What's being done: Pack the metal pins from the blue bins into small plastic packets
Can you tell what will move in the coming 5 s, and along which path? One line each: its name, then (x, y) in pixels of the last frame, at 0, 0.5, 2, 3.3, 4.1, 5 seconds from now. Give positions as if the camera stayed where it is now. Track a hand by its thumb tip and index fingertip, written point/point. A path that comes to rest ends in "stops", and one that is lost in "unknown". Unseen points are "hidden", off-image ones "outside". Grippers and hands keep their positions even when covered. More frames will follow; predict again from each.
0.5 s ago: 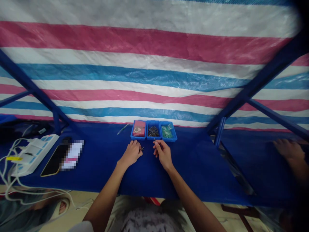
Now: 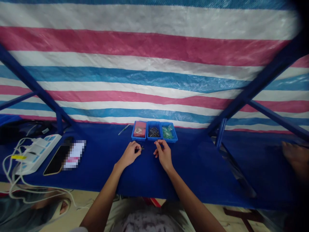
thin metal pin: (160, 144) (153, 143) (147, 145) (157, 142) stops
right hand: (156, 143)/(156, 143) (153, 144)/(152, 145) (150, 145)/(151, 148) (157, 142)/(156, 141) (159, 140)/(158, 148) (158, 141)/(157, 145)

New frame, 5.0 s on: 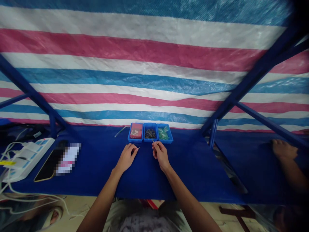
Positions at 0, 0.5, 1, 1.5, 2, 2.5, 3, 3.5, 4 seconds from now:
small bunch of metal pins: (139, 148) (139, 148) (140, 149) (138, 150) (132, 153) (133, 154) stops
thin metal pin: (153, 142) (156, 142) (153, 141) (145, 148) hidden hidden hidden hidden hidden
left hand: (137, 148)/(137, 152) (137, 148)/(137, 151) (138, 150)/(139, 151) (140, 152)/(141, 150) (132, 154)/(131, 147) (129, 154)/(131, 153) (135, 149)/(133, 151) (131, 150)/(133, 150) (132, 148)/(132, 150)
right hand: (154, 142)/(153, 146) (155, 141)/(156, 149) (151, 143)/(150, 140) (148, 146)/(148, 149) (155, 142)/(155, 145) stops

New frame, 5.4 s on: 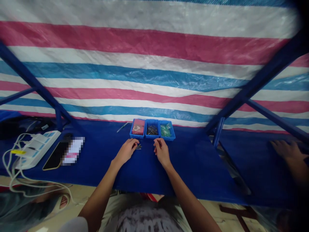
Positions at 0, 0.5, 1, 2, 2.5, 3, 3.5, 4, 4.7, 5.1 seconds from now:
left hand: (136, 145)/(140, 144) (137, 149)/(139, 146) (138, 149)/(139, 148) (139, 149)/(141, 151) (137, 146)/(139, 147) (137, 144)/(138, 149) (136, 143)/(137, 146) stops

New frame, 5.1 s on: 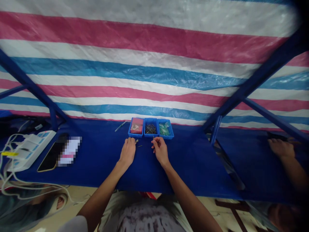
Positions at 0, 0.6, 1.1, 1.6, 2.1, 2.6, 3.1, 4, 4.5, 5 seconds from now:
small bunch of metal pins: (137, 141) (135, 145) (140, 150) (140, 151) (139, 151) (139, 149) (140, 148) (141, 151) (140, 149) (140, 147)
left hand: (134, 142)/(135, 144) (133, 145)/(135, 147) (138, 149)/(140, 150) (138, 150)/(140, 151) (138, 152)/(138, 152) (137, 150)/(136, 152) (138, 149)/(138, 151) (138, 151)/(138, 154) (136, 150)/(140, 147) (135, 148)/(138, 148)

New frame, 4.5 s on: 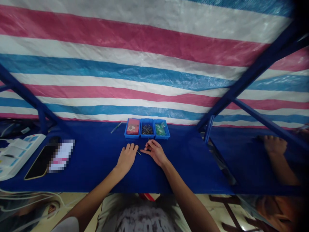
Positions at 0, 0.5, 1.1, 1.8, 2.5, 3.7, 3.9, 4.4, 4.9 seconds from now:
small bunch of metal pins: (137, 149) (136, 147) (135, 145) (134, 144) (136, 145) (135, 144) stops
left hand: (133, 151)/(137, 148) (132, 149)/(134, 149) (132, 147)/(132, 148) (132, 146)/(132, 148) (135, 147)/(135, 150) (133, 145)/(136, 149) stops
right hand: (150, 141)/(149, 145) (152, 140)/(151, 143) (148, 142)/(150, 143) (152, 140)/(149, 140) (149, 135)/(147, 136) (147, 141)/(148, 141) stops

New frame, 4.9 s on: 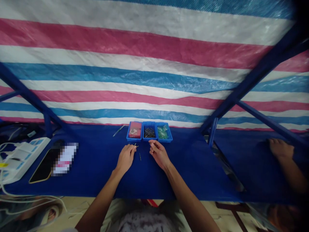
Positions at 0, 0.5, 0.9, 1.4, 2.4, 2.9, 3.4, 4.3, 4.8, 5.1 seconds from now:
thin metal pin: (151, 143) (151, 143) (146, 146) (152, 140) (153, 137) (141, 150) (144, 148) (148, 143) (147, 143) (152, 140)
left hand: (135, 147)/(135, 152) (133, 147)/(136, 148) (132, 146)/(134, 149) (131, 145)/(132, 147) (136, 148)/(136, 153) (140, 151)/(140, 156) (136, 148)/(139, 144) (136, 148)/(139, 148) stops
right hand: (152, 143)/(150, 143) (152, 143)/(151, 145) (148, 146)/(148, 147) (153, 141)/(152, 146) (153, 140)/(152, 140) (142, 151)/(141, 150) (149, 144)/(150, 145) (148, 146)/(149, 142) (147, 146)/(148, 146) (152, 143)/(150, 145)

